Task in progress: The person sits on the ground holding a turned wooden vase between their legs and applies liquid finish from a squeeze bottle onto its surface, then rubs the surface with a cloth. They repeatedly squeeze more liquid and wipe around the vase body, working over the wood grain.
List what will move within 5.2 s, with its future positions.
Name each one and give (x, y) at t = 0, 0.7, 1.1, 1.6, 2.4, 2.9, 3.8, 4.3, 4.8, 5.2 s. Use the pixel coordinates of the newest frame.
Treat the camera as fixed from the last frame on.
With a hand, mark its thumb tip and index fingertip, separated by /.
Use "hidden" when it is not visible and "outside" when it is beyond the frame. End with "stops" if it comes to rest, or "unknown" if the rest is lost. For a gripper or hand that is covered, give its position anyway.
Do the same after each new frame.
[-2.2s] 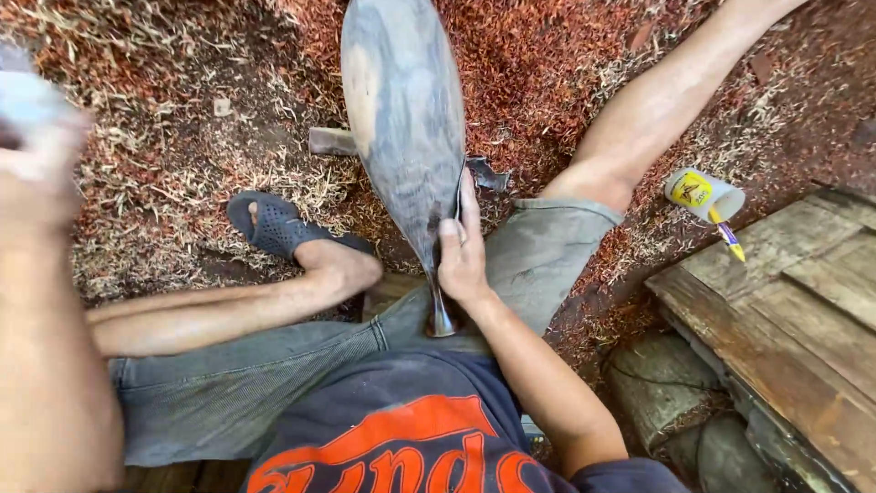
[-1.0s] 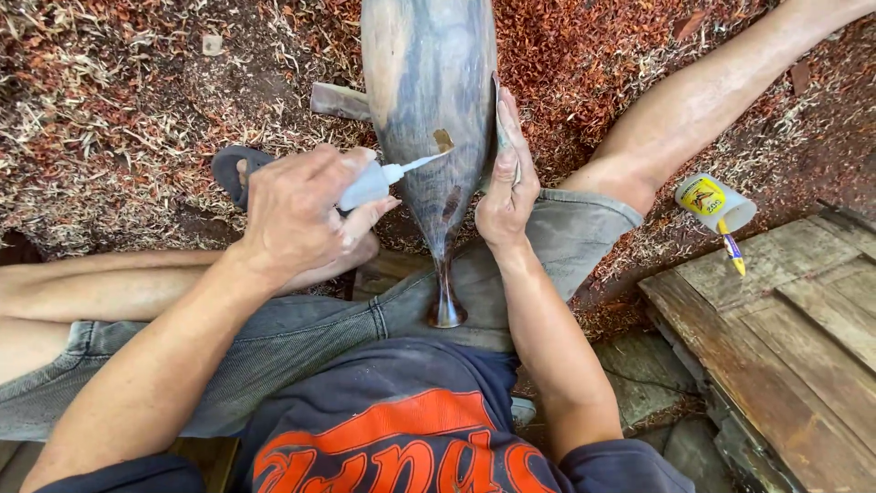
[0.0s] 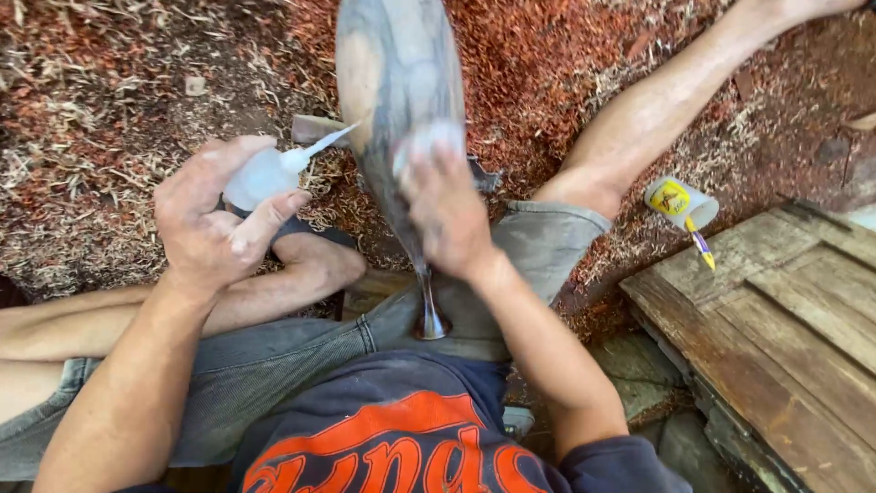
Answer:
translucent squeeze bottle: (263, 178) (337, 146) (398, 145) (386, 127) (146, 191) (191, 200) (370, 142) (346, 122) (226, 184) (242, 193)
blue-and-white printed sanding cloth: (430, 148) (471, 68) (476, 67) (485, 75) (439, 60) (418, 29) (490, 47) (475, 29) (450, 133) (445, 147)
left hand: (307, 197)/(268, 149) (367, 170)/(350, 118) (419, 161)/(400, 128) (410, 149)/(379, 128) (202, 212)/(168, 169) (233, 218)/(196, 163) (391, 161)/(377, 117) (375, 140)/(358, 102) (277, 198)/(239, 150) (284, 209)/(247, 155)
right hand: (424, 198)/(411, 163) (499, 93)/(477, 60) (508, 106)/(476, 70) (515, 105)/(482, 66) (438, 131)/(429, 94) (423, 110)/(406, 71) (522, 68)/(502, 37) (504, 58)/(483, 24) (428, 195)/(418, 150) (427, 198)/(419, 156)

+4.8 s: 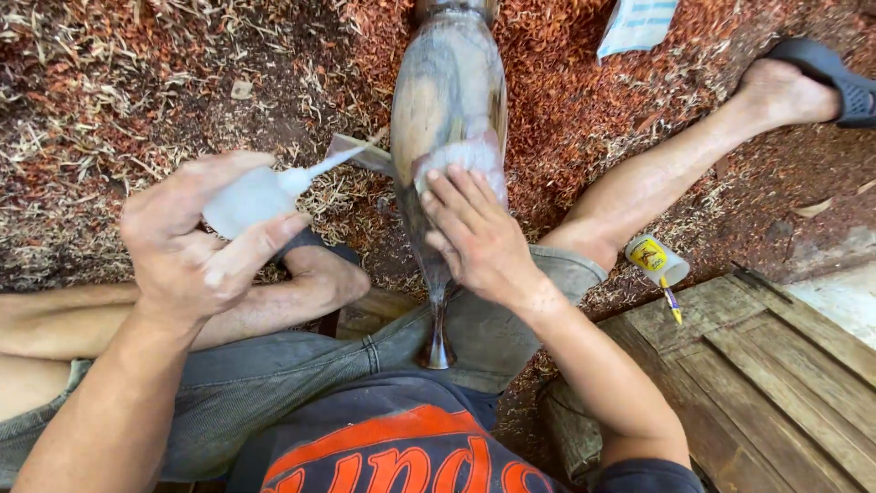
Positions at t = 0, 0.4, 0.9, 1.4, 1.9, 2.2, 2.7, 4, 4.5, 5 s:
translucent squeeze bottle: (252, 200) (262, 213) (364, 183) (338, 151) (148, 196) (206, 201) (219, 206) (209, 131) (285, 163) (278, 156)
blue-and-white printed sanding cloth: (461, 164) (455, 176) (495, 107) (500, 106) (445, 176) (452, 53) (447, 51) (525, 255) (512, 250) (512, 246)
left hand: (301, 217)/(269, 167) (305, 228)/(275, 172) (388, 197)/(373, 153) (374, 170)/(353, 125) (213, 213)/(169, 155) (254, 219)/(214, 155) (250, 220)/(211, 166) (238, 144)/(182, 113) (269, 156)/(264, 112) (281, 168)/(273, 147)
right hand: (434, 221)/(430, 177) (433, 224)/(429, 182) (519, 97)/(482, 75) (530, 99)/(492, 77) (412, 233)/(407, 189) (414, 124)/(409, 86) (460, 108)/(438, 70) (580, 268)/(550, 244) (566, 257)/(540, 237) (563, 252)/(537, 235)

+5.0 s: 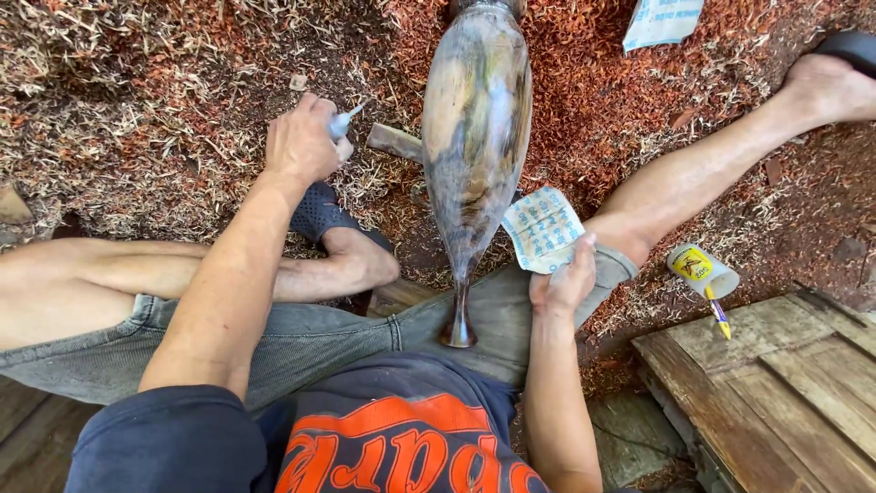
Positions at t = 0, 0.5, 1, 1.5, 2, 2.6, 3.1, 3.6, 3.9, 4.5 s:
turned wooden vase: (475, 137) (475, 137) (476, 137) (473, 154) (462, 156) (465, 150) (465, 164) (484, 158) (509, 155) (488, 152)
translucent squeeze bottle: (338, 125) (349, 119) (359, 138) stops
blue-and-white printed sanding cloth: (545, 230) (541, 222) (546, 216) (601, 122) (543, 198) (497, 150) (485, 98) (471, 122) (490, 78) (465, 233)
left hand: (337, 140)/(332, 120) (355, 144)/(332, 104) (478, 279)/(476, 284) (449, 292)/(427, 276) (445, 304)/(436, 296) (440, 306)/(433, 304) (437, 312)/(432, 306) (508, 231)/(534, 168) (491, 153)/(504, 112) (470, 264)/(496, 226)
right hand: (595, 237)/(570, 221) (594, 230)/(566, 212) (599, 228)/(575, 209) (645, 149)/(627, 112) (564, 180)/(568, 162) (474, 162)/(507, 111) (447, 146)/(468, 93) (453, 199)/(454, 173) (454, 294)/(457, 266) (450, 315)/(446, 298)

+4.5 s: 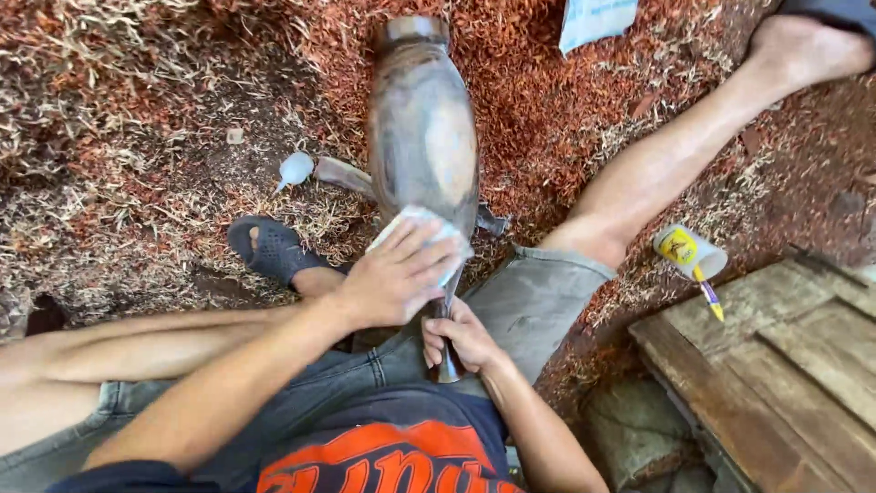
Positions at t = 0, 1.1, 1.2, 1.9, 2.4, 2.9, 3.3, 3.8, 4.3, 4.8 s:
turned wooden vase: (424, 162) (412, 158) (421, 169) (414, 155) (416, 156) (405, 150) (420, 158) (424, 167) (424, 163) (434, 165)
blue-and-white printed sanding cloth: (422, 242) (435, 195) (435, 74) (442, 252) (459, 220) (447, 215) (440, 239) (410, 125) (409, 110) (402, 99)
left hand: (433, 272)/(451, 232) (426, 198)/(443, 170) (434, 134)/(445, 107) (427, 272)/(459, 252) (446, 235)/(464, 216) (421, 230)/(447, 203) (426, 263)/(456, 235) (430, 186)/(436, 133) (424, 167)/(426, 120) (415, 146)/(415, 112)
right hand: (425, 322)/(421, 305) (407, 306)/(413, 300) (407, 305)/(412, 289) (405, 304)/(406, 299) (410, 304)/(412, 292) (404, 302)/(407, 291) (408, 303)/(413, 299) (416, 316)/(420, 304) stops

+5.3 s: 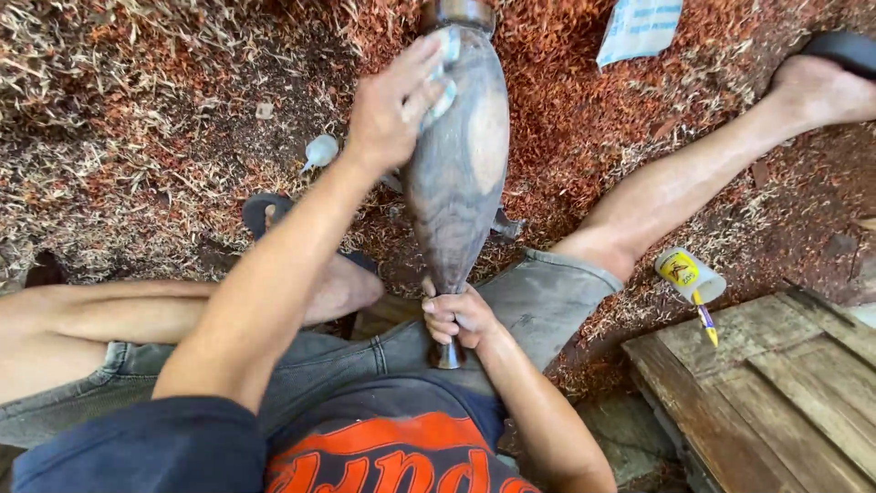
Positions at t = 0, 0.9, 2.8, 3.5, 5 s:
turned wooden vase: (456, 153) (460, 158) (508, 195) (504, 176) (495, 178)
blue-and-white printed sanding cloth: (434, 75) (460, 67) (508, 126) (496, 215) (476, 137)
left hand: (435, 105)/(436, 79) (464, 112)/(472, 90) (503, 153)/(518, 124) (494, 234)/(513, 216) (492, 164)/(502, 133)

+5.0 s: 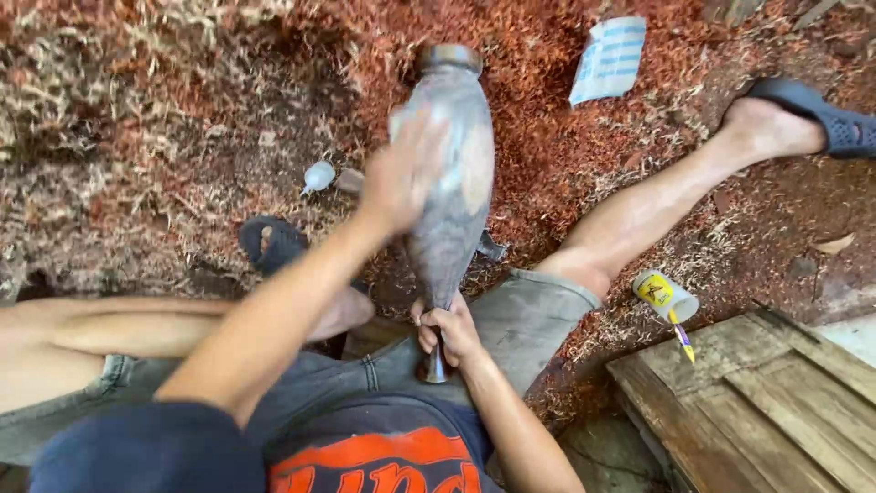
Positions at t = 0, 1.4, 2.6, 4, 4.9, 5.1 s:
turned wooden vase: (446, 185) (445, 166) (441, 174) (463, 162) stops
translucent squeeze bottle: (319, 175) (319, 175) (319, 175) (319, 175) (359, 157) (406, 181)
blue-and-white printed sanding cloth: (427, 144) (475, 221) (468, 97) (498, 268) (542, 161) (530, 130)
left hand: (442, 169)/(451, 141) (468, 248)/(490, 222) (463, 168)/(484, 141) (408, 237)/(406, 229) (364, 165)/(345, 135) (405, 198)/(396, 162)
right hand: (426, 315)/(426, 291) (416, 301)/(430, 278) (408, 299)/(419, 281) (526, 269)/(528, 251) (542, 177)/(544, 148) (535, 136)/(543, 106)

